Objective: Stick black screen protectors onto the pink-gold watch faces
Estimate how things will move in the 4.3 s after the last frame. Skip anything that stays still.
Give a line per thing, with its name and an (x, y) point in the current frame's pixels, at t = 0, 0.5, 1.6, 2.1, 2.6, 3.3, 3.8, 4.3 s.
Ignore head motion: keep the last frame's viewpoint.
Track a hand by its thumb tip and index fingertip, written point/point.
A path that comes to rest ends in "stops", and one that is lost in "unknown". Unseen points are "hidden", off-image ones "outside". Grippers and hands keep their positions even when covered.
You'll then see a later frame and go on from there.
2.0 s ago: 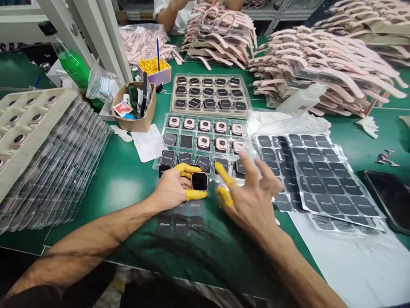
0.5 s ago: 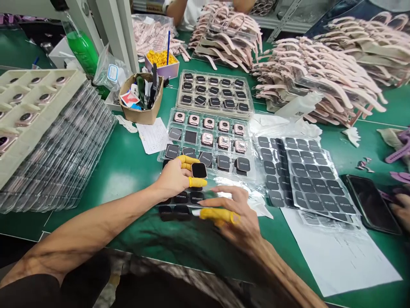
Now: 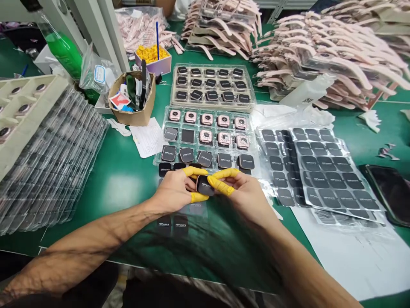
pink-gold watch face: (202, 184) (203, 186) (187, 149) (189, 141) (190, 134) stops
pink-gold watch face: (206, 137) (206, 137) (206, 137) (208, 133) (217, 153) (203, 175) (204, 177) (206, 180)
black screen protector: (205, 186) (206, 186) (187, 149) (189, 140) (190, 134) stops
clear sheet of black screen protectors: (181, 214) (181, 214) (178, 195) (184, 199) (190, 206) stops
left hand: (209, 200)/(206, 178) (208, 199)/(206, 177) (205, 160)/(190, 138) (202, 137)/(201, 131) (222, 151)/(214, 146) (218, 191)/(203, 168) (212, 197)/(203, 173) (216, 203)/(206, 174)
right hand: (206, 185)/(210, 180) (206, 185)/(209, 179) (190, 216)/(181, 201) (188, 217)/(184, 204) unknown

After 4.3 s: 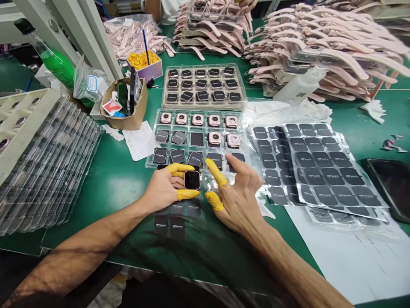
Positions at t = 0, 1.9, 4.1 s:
pink-gold watch face: (192, 180) (201, 188) (202, 185)
large white cloth: (287, 113) (314, 58) hidden
left hand: (201, 202)/(194, 174) (200, 204)/(211, 180) (9, 79)/outside
right hand: (201, 195)/(196, 169) outside unknown

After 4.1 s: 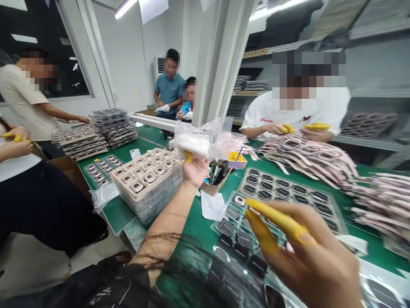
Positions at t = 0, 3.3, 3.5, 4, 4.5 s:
clear plastic bag of white wipes: (195, 141) outside outside outside outside
left hand: (193, 151)/(199, 141) (268, 191)/(267, 183) (271, 196)/(272, 190) (285, 228)/(279, 220) outside/(272, 286)
right hand: (251, 210)/(246, 192) outside outside outside outside

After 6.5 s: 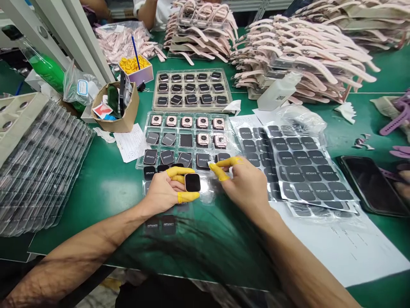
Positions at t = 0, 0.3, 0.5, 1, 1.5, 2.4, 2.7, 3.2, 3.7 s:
pink-gold watch face: (193, 182) (180, 167) (182, 173) (181, 173) (194, 187) (193, 188) (192, 185) (189, 183) (194, 189)
black screen protector: (168, 224) (168, 224) (168, 224) (168, 246) (195, 187) (193, 188) (192, 185) (189, 183) (193, 189)
left hand: (201, 202)/(194, 174) (191, 181)/(178, 160) (192, 187)/(182, 165) (193, 193)/(183, 167) (196, 204)/(195, 178) (197, 202)/(195, 181) (197, 201)/(194, 177) (201, 204)/(192, 175) (196, 212)/(198, 181)
right hand: (213, 166)/(216, 170) (180, 225)/(174, 212) (174, 224)/(169, 211) (187, 238)/(178, 247) (195, 189)/(200, 182) (190, 187)/(197, 184) (199, 195)/(200, 176) (198, 193)/(189, 178) (193, 187)/(199, 183)

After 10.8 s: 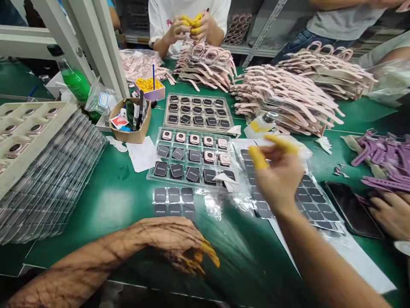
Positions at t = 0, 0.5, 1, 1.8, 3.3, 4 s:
pink-gold watch face: (209, 157) (209, 157) (212, 149) (196, 186) (195, 192) (195, 192)
clear sheet of black screen protectors: (174, 210) (171, 215) (174, 218) (178, 224) stops
right hand: (250, 146)/(259, 135) (190, 218)/(191, 205) unknown

